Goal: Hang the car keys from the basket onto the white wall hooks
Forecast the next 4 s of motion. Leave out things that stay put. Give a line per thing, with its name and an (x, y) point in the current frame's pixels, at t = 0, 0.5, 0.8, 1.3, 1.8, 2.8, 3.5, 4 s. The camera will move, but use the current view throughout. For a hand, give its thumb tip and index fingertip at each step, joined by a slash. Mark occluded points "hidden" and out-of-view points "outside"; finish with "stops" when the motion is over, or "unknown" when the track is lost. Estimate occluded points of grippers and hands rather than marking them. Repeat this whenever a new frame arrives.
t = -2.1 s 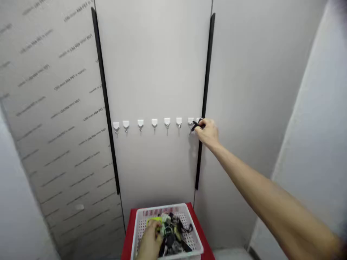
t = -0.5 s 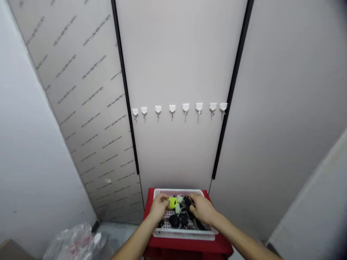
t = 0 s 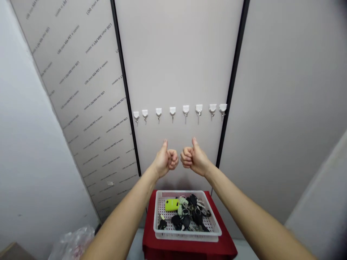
lanyard keychain with neon yellow fob: (175, 205) (175, 205) (175, 205) (181, 206) (172, 189) (158, 175) (131, 154) (134, 150)
left hand: (166, 140)/(173, 159) (168, 147)/(173, 168) (172, 168)/(176, 183) (180, 199)/(180, 202) (169, 174)/(170, 177) (163, 154)/(162, 157) (134, 131)/(134, 133) (136, 129)/(135, 132)
right hand: (192, 139)/(191, 157) (187, 147)/(187, 164) (179, 166)/(182, 180) (187, 200)/(182, 200) unknown

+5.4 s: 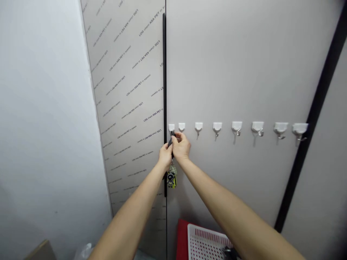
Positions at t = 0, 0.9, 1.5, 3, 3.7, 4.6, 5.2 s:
small bunch of black keys: hidden hidden (236, 256) (208, 213) (181, 141) (182, 144) (182, 144)
left hand: (174, 143)/(175, 144) (173, 159)/(172, 155) (198, 224)/(199, 212) (210, 207)/(206, 207) (179, 135)/(180, 134) (197, 209)/(199, 208) outside
right hand: (173, 136)/(173, 133) (186, 163)/(184, 161) outside (215, 212)/(210, 210) (185, 135)/(183, 137) (230, 230)/(224, 230) outside

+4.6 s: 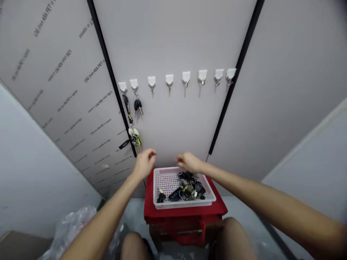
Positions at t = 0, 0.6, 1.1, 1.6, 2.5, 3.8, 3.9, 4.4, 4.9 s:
black car fob with leather strap: (176, 194) (182, 192) (184, 186) (183, 179) (160, 139) (155, 118) stops
left hand: (154, 156)/(156, 155) (182, 199)/(179, 190) (182, 190)/(179, 183) (168, 168)/(173, 168) (156, 148)/(154, 145) (159, 132)/(156, 126) (159, 132)/(156, 125) (157, 129)/(152, 125) (172, 188)/(175, 178)
right hand: (178, 162)/(175, 163) (193, 195)/(187, 186) (194, 194)/(191, 187) (199, 192)/(195, 187) (160, 117)/(161, 118) unknown

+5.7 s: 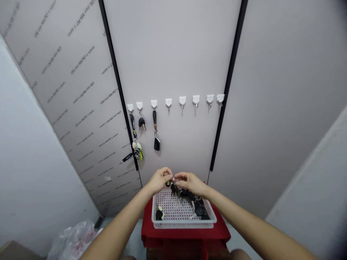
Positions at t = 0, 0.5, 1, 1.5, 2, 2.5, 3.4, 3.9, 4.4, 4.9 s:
bunch of brass keys on rings: (177, 188) (173, 143) (170, 122) (170, 126) stops
black keys with silver clip: hidden (182, 193) (182, 193) (182, 193) (182, 194) (179, 195) (182, 148) (184, 123) (184, 124) (183, 125)
left hand: (174, 177)/(172, 177) (167, 138)/(165, 136) (168, 125)/(168, 118) (169, 153)/(170, 146) (175, 205)/(177, 200) unknown
right hand: (175, 185)/(173, 181) (171, 130)/(174, 131) (170, 111)/(172, 111) (181, 141)/(178, 139) (183, 196)/(180, 195) (180, 193)/(178, 192) (182, 139)/(182, 141) (184, 110)/(183, 113) (185, 116)/(184, 115) (192, 195)/(187, 196)

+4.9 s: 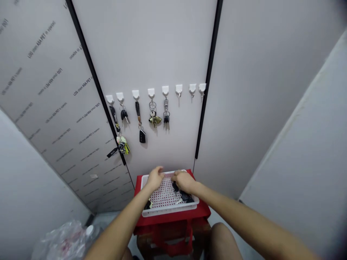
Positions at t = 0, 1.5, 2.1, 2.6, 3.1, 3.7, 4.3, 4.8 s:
bunch of black-headed keys: (176, 183) (178, 104) stops
black keys on a ring: (184, 193) (184, 193) (184, 192) (180, 186) (174, 172) (195, 114) (193, 103) (192, 108)
black car key with fob: (189, 199) (189, 199) (189, 199) (176, 187) (167, 175) (178, 174) (162, 188) (163, 182)
left hand: (164, 174)/(164, 168) (177, 110)/(178, 107) (172, 185)/(174, 179) (180, 194)/(178, 184) (169, 164)/(166, 165) (177, 169)/(176, 164) (158, 194)/(162, 187) (161, 184)/(161, 177)
right hand: (177, 182)/(173, 184) (182, 98)/(179, 98) (188, 194)/(183, 191) (185, 186)/(181, 184) (177, 162)/(172, 159) (195, 100)/(194, 97) (196, 92)/(195, 91) (195, 107)/(193, 102)

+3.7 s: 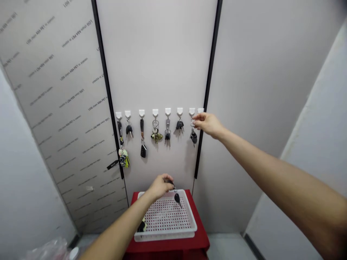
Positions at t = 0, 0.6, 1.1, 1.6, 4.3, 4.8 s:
black keys on a ring: (194, 135) (192, 125) (191, 129) (191, 129) hidden hidden
black car key with fob: (175, 193) (158, 208) (159, 200) (166, 182) hidden hidden
translucent plastic bag: (46, 250) (46, 250) (46, 250) (46, 250) (57, 254) (68, 258)
left hand: (174, 188)/(174, 182) (154, 214)/(158, 207) (157, 203)/(158, 195) (162, 180)/(161, 173) (43, 257)/outside unknown
right hand: (193, 123)/(192, 121) (195, 115)/(194, 114) (194, 129)/(192, 124) (169, 184)/(168, 186) (124, 234)/(125, 228) unknown

